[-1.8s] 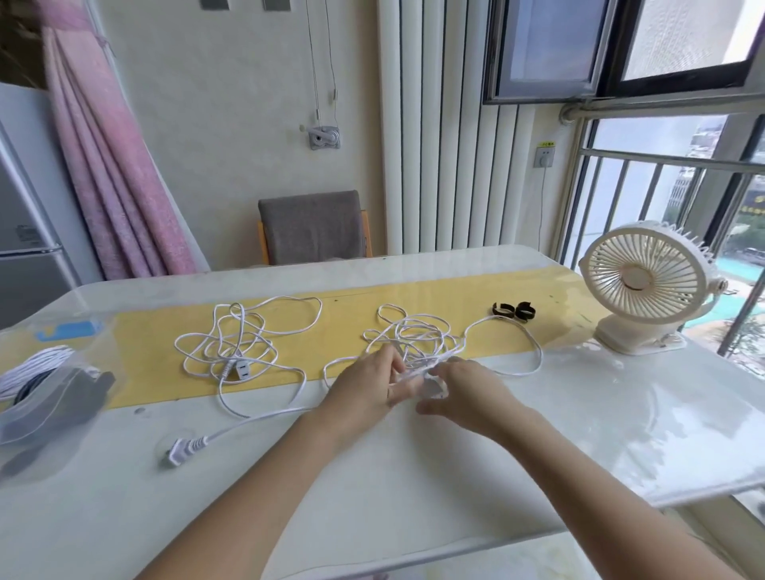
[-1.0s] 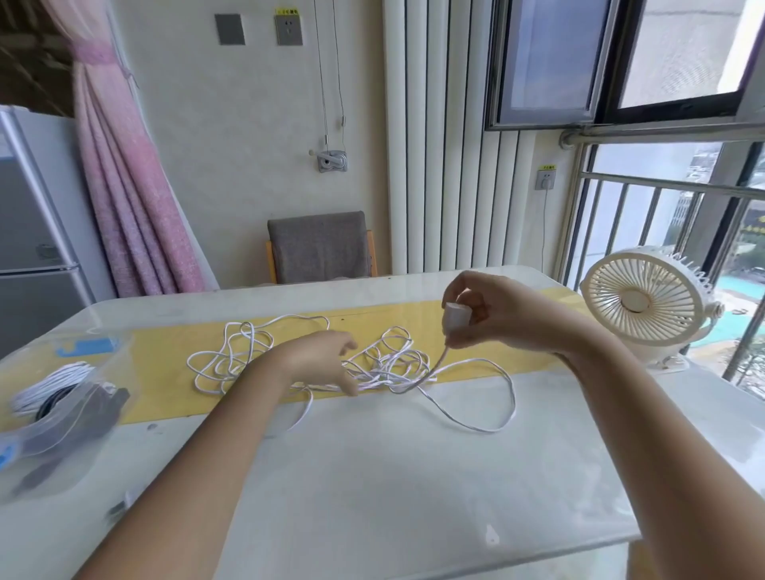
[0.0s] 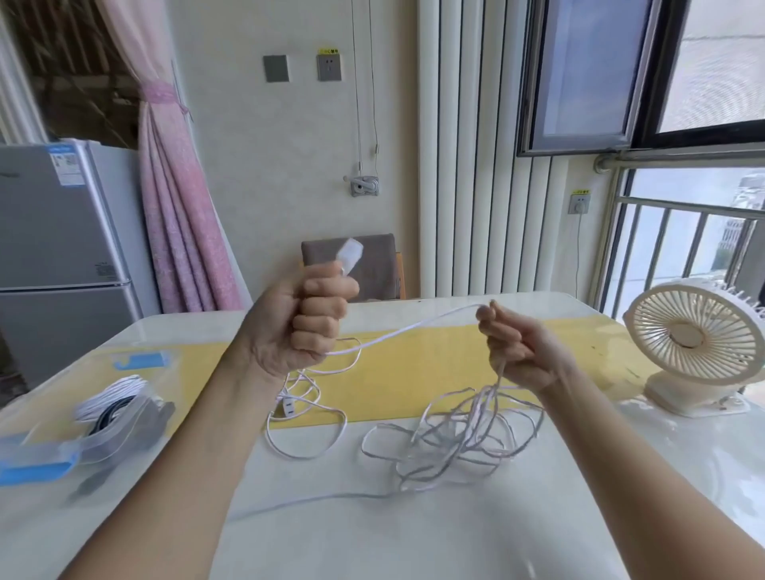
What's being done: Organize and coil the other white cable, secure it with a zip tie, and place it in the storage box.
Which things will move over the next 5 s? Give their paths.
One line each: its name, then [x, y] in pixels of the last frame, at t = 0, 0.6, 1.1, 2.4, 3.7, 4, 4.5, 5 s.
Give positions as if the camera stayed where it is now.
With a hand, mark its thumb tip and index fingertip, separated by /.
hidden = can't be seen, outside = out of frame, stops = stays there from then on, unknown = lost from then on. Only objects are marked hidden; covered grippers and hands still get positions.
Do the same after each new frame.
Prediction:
white extension cable: [469, 425] [446, 414] [459, 440] [443, 400] [471, 413] [474, 416] [463, 432] [462, 423]
right hand: [470, 309]/[461, 317] [417, 283]/[396, 291] [380, 384]/[363, 396] [381, 304]/[392, 329] [478, 313]/[454, 317] [451, 328]/[448, 337] [450, 419]/[447, 399] [474, 403]/[460, 335]

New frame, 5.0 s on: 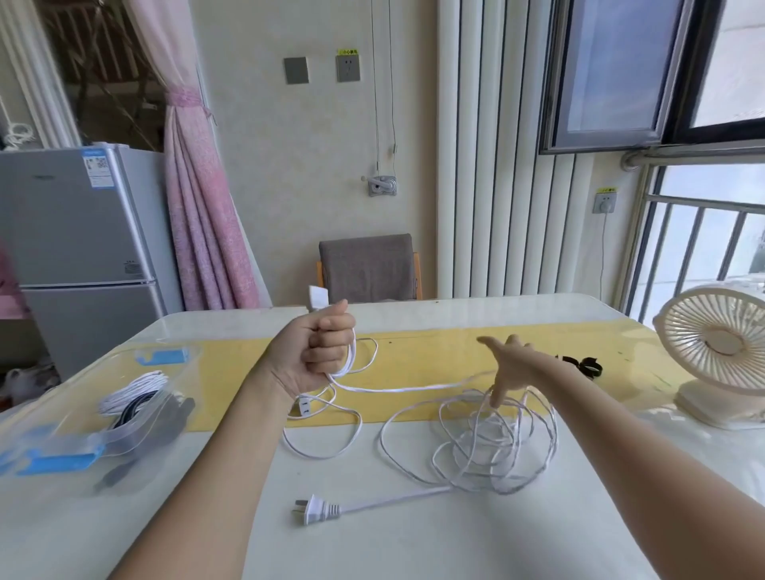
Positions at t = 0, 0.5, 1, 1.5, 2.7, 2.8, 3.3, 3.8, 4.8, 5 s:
white extension cable: [480, 428] [463, 435] [459, 443] [456, 442] [453, 441] [451, 442] [439, 474] [439, 450] [440, 426] [435, 424]
left hand: [358, 316]/[351, 334] [372, 328]/[354, 345] [399, 375]/[358, 392] [392, 356]/[419, 380] [417, 392]/[408, 435] [412, 375]/[424, 420] [358, 339]/[373, 344] unknown
right hand: [493, 408]/[478, 337] [374, 391]/[370, 413] [379, 393]/[421, 395] [406, 333]/[401, 359] [424, 351]/[437, 371] [423, 344]/[437, 367] [374, 395]/[372, 395] [413, 387]/[425, 407] [409, 352]/[422, 364] [397, 356]/[401, 367]

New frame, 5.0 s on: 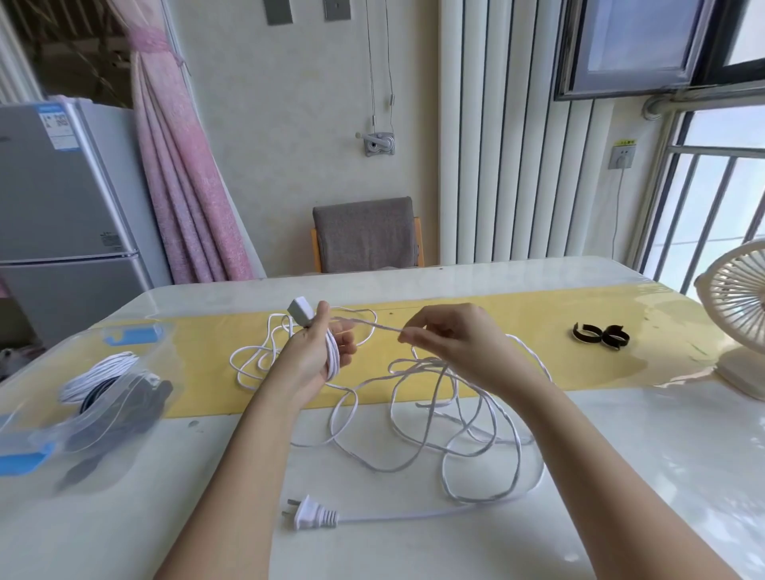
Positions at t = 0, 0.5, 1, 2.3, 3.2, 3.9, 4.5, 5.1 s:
white extension cable: [445, 407] [426, 432] [451, 370] [387, 382] [371, 352] [394, 394] [413, 385] [353, 362]
left hand: [328, 302]/[359, 327] [323, 286]/[331, 323] unknown
right hand: [400, 330]/[404, 342] [375, 396]/[395, 417] [519, 280]/[510, 280] [390, 381]/[429, 390] [363, 373]/[369, 405] [376, 373]/[352, 342] [390, 330]/[386, 336] [422, 365]/[472, 377]

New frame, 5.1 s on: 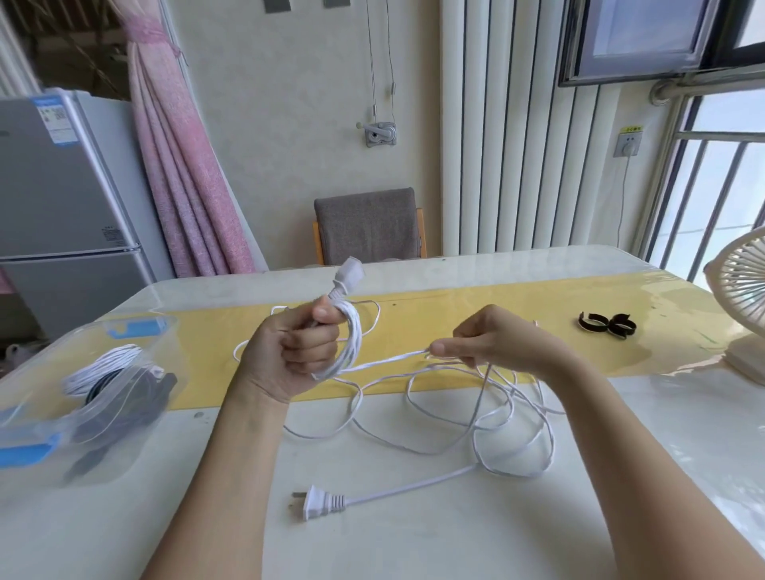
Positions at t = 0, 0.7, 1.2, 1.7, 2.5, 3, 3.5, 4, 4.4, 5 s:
white extension cable: [356, 353] [385, 363] [333, 327] [357, 346] [406, 365] [389, 398] [363, 332] [359, 343] [356, 342] [366, 336]
left hand: [351, 310]/[364, 322] [387, 303]/[394, 331] [315, 285]/[317, 293] [340, 292]/[330, 315] [402, 314]/[398, 355] [390, 320]/[373, 324] [265, 269]/[262, 278] [305, 278]/[306, 285] [313, 273]/[318, 284] [325, 292]/[333, 297]
right hand: [426, 354]/[477, 367] [378, 350]/[382, 361] [419, 355]/[435, 376] [437, 368]/[426, 354] [438, 300]/[429, 322] [382, 360]/[394, 366] [503, 324]/[476, 324] [376, 383]/[373, 318] [374, 348]/[366, 353] [389, 318]/[391, 341]

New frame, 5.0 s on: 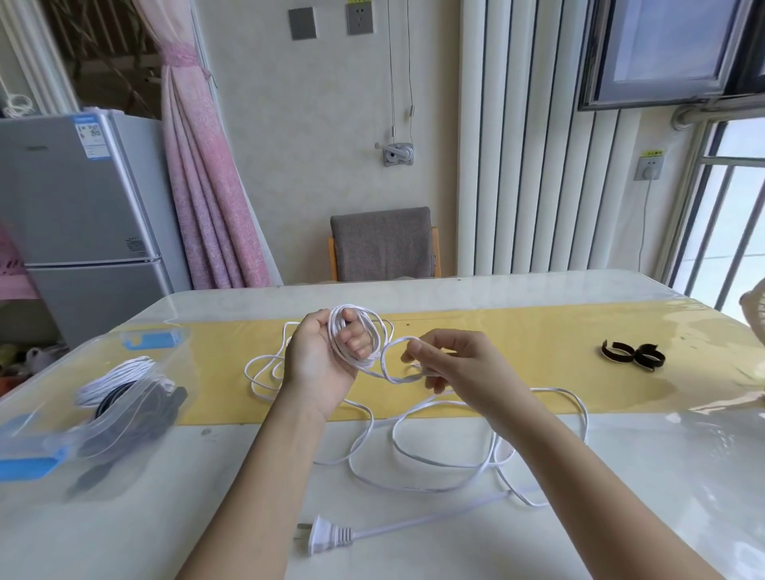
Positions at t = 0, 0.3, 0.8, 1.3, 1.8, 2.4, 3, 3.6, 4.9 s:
white extension cable: [380, 359] [388, 352] [410, 348] [399, 344] [418, 360] [446, 344] [448, 352] [489, 325] [454, 336]
left hand: [340, 312]/[348, 318] [347, 303]/[363, 304] [367, 298]/[388, 301] [351, 303]/[370, 301] [403, 327]/[425, 326] [439, 342]/[467, 341] [432, 344]/[431, 363] [362, 331]/[376, 343] [439, 329]/[452, 346]
right hand: [405, 342]/[406, 366] [430, 341]/[446, 342] [454, 363]/[426, 369] [418, 332]/[414, 320] [399, 374]/[400, 323] [449, 349]/[462, 360] [446, 349]/[457, 363] [519, 279]/[512, 288] [449, 332]/[463, 346]

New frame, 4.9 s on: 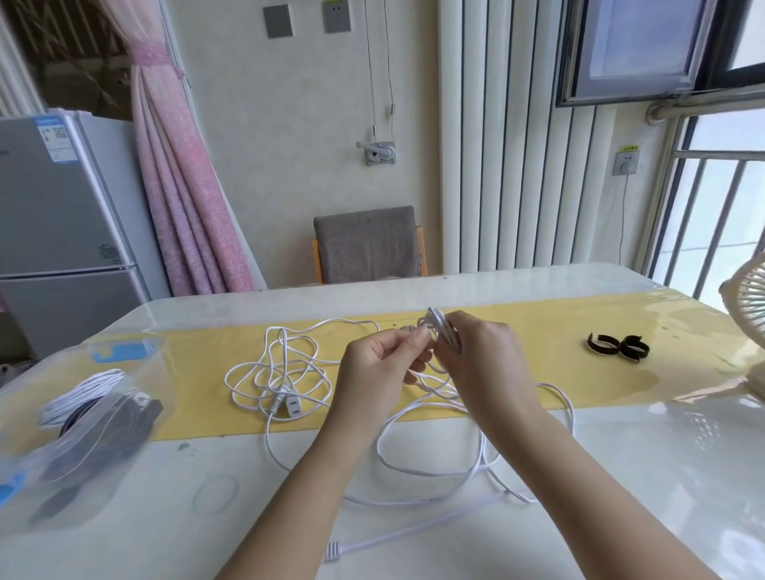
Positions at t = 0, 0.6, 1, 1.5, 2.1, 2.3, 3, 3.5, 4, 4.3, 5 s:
white extension cable: [440, 335] [381, 346] [359, 345] [342, 350] [394, 409] [388, 403] [354, 356] [372, 383] [406, 406] [373, 358] [325, 336]
left hand: [424, 327]/[438, 345] [366, 303]/[376, 323] [321, 292]/[323, 304] [296, 291]/[291, 315] [408, 342]/[409, 394] [390, 318]/[405, 372] [322, 300]/[324, 312] [348, 316]/[348, 357] [399, 322]/[416, 368] [355, 304]/[378, 309] [266, 301]/[275, 294]
right hand: [435, 330]/[449, 344] [371, 358]/[366, 341] [361, 364]/[389, 312] [359, 371]/[396, 414] [432, 319]/[418, 345] [400, 336]/[399, 366] [363, 409]/[394, 447] [460, 322]/[483, 360] [421, 321]/[403, 341] [369, 406]/[368, 427] [446, 342]/[469, 377]

